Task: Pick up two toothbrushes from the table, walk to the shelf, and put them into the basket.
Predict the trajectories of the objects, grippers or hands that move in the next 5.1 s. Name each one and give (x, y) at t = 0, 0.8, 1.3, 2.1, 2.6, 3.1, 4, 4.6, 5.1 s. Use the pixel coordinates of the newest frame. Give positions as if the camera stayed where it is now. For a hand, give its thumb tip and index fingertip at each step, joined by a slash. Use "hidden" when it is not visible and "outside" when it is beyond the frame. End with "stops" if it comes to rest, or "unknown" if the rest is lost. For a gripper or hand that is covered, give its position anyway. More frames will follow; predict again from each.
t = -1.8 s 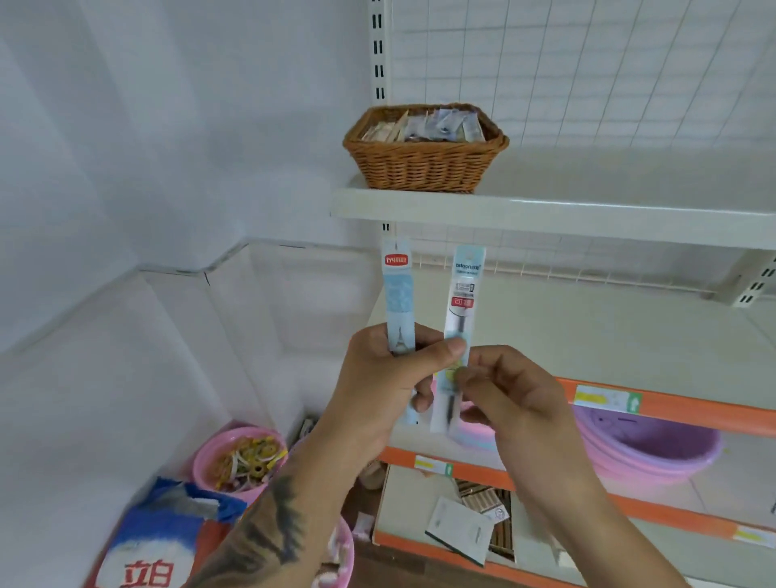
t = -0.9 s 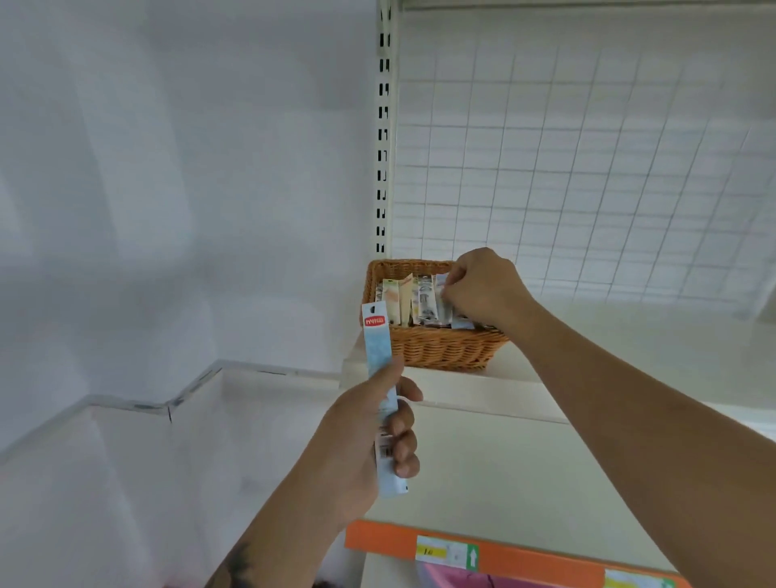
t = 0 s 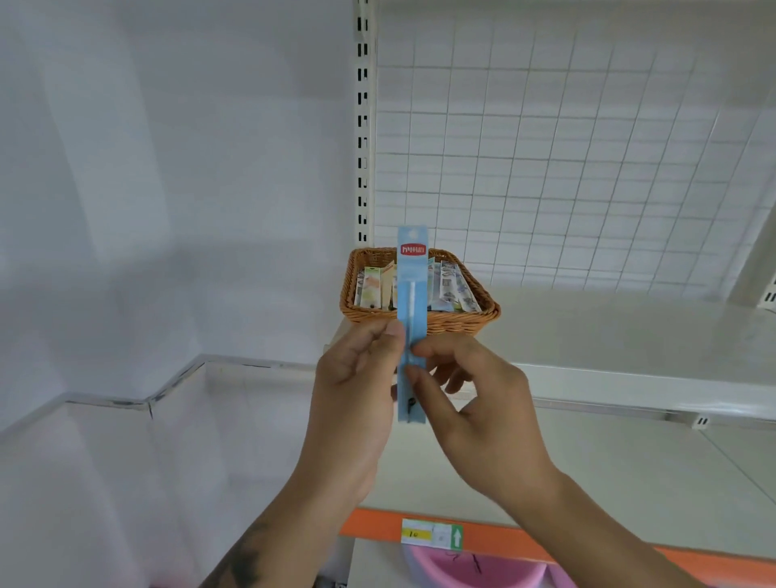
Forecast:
blue toothbrush pack with red logo: (412, 324) (420, 285) hidden hidden hidden hidden hidden hidden hidden
left hand: (393, 319)/(416, 315) (377, 448)/(368, 380) outside unknown
right hand: (417, 369)/(412, 350) (437, 273)/(433, 272) outside unknown

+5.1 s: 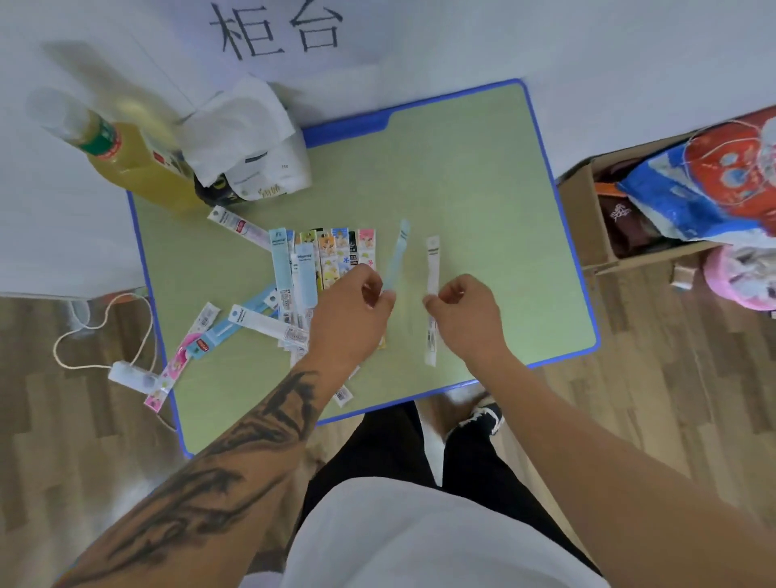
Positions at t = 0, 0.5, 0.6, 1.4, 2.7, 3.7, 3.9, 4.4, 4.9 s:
light blue toothbrush pack: (394, 269) (641, 380) (724, 407) outside outside hidden hidden hidden hidden
white toothbrush pack: (432, 299) (707, 392) outside outside outside hidden hidden hidden hidden
left hand: (389, 290)/(380, 295) (636, 387)/(632, 372) (709, 414)/(712, 404) outside outside unknown
right hand: (429, 297)/(442, 301) (704, 385)/(717, 391) outside outside outside unknown

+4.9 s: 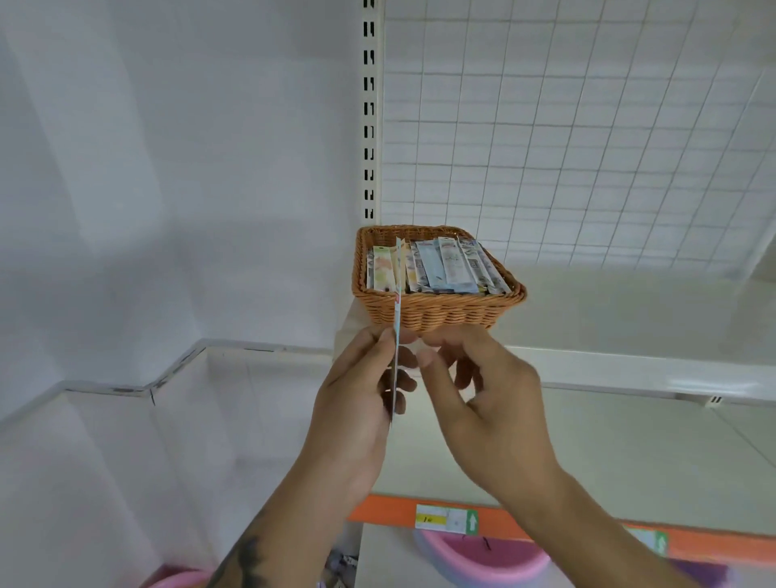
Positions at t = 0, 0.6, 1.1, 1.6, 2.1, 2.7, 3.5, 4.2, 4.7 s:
light blue toothbrush pack: (396, 330) (401, 206) (381, 264) (377, 273) hidden hidden hidden hidden hidden
left hand: (389, 335)/(414, 336) (391, 383)/(366, 333) (397, 402)/(363, 340) (400, 461)/(369, 389) outside unknown
right hand: (426, 353)/(425, 343) (415, 228)/(426, 199) (406, 254)/(393, 249) (417, 343)/(436, 305) outside unknown

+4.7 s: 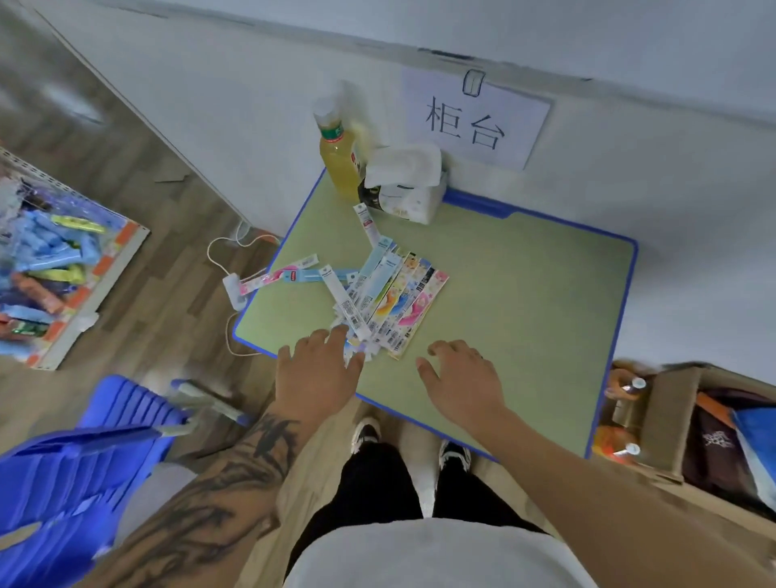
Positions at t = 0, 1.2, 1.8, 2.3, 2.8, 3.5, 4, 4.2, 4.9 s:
pink cartoon toothbrush pack: (416, 312) (433, 326) (597, 552) outside outside hidden hidden hidden hidden
white toothbrush pack: (344, 302) (346, 272) (567, 491) outside outside hidden hidden hidden hidden
left hand: (360, 352)/(343, 329) (338, 289)/(341, 277) (537, 503)/(562, 518) outside outside unknown
right hand: (421, 360)/(432, 353) (427, 336)/(429, 348) (580, 566)/outside outside outside unknown

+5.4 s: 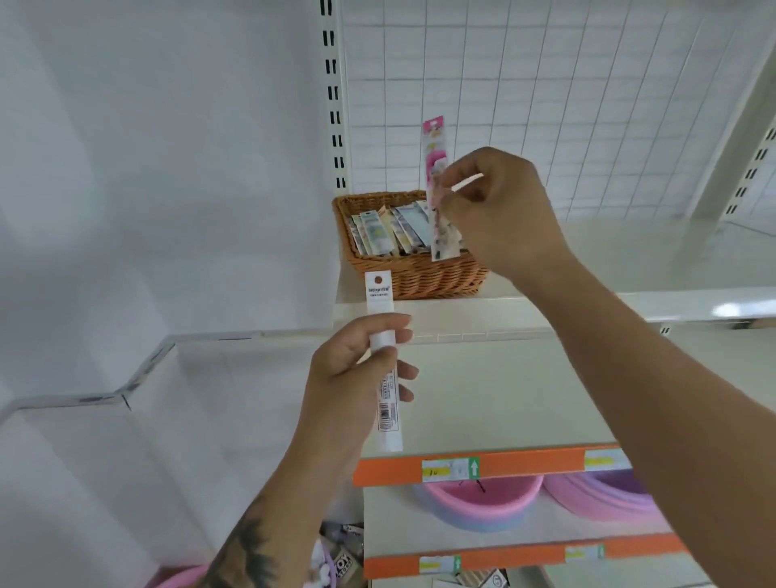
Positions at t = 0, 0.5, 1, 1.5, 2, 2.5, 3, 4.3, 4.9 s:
pink cartoon toothbrush pack: (439, 188) (434, 221) (432, 222) (432, 222) (432, 222) (432, 222) hidden hidden hidden
white toothbrush pack: (384, 360) (347, 374) (393, 335) (397, 224) (389, 229) (376, 236) hidden hidden hidden
left hand: (388, 354)/(410, 321) (355, 343)/(363, 329) (383, 318)/(406, 324) (362, 323)/(367, 303) (399, 398)/(370, 322) (400, 403)/(370, 329) outside unknown
right hand: (446, 191)/(441, 185) (435, 195)/(443, 198) (410, 366)/(415, 361) (409, 253)/(406, 233) (405, 211)/(392, 215) (415, 305)/(426, 277) outside unknown

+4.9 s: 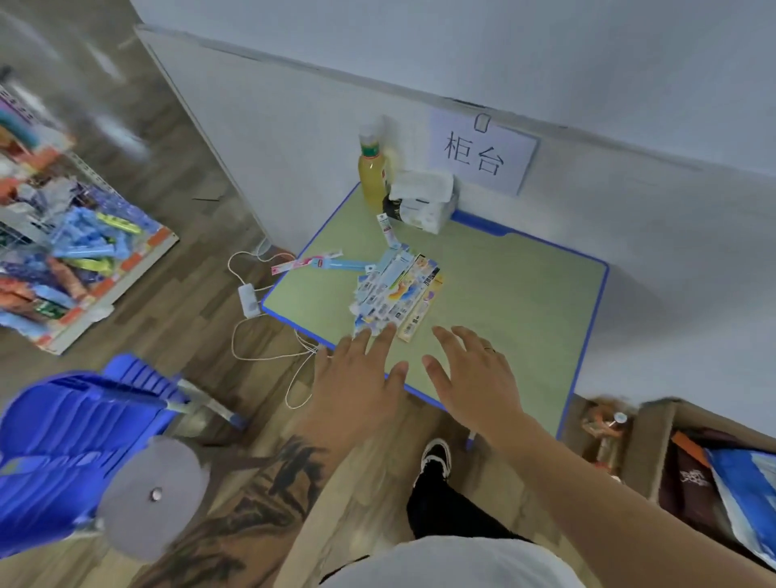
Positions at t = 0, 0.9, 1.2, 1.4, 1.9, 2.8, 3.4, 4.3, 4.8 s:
yellow and purple toothbrush pack: (421, 308) (423, 305) (422, 311) (429, 312) (514, 372) outside hidden hidden hidden
orange and white cartoon toothbrush pack: (401, 287) (401, 287) (409, 288) (414, 286) (488, 355) outside hidden hidden hidden
left hand: (401, 359)/(387, 317) (399, 289)/(384, 294) (395, 292)/(390, 295) (407, 288)/(396, 293) (480, 362)/(466, 347) outside unknown
right hand: (429, 355)/(438, 326) (416, 308)/(427, 325) (418, 322)/(419, 329) (422, 322)/(421, 328) (496, 373)/(504, 391) outside unknown

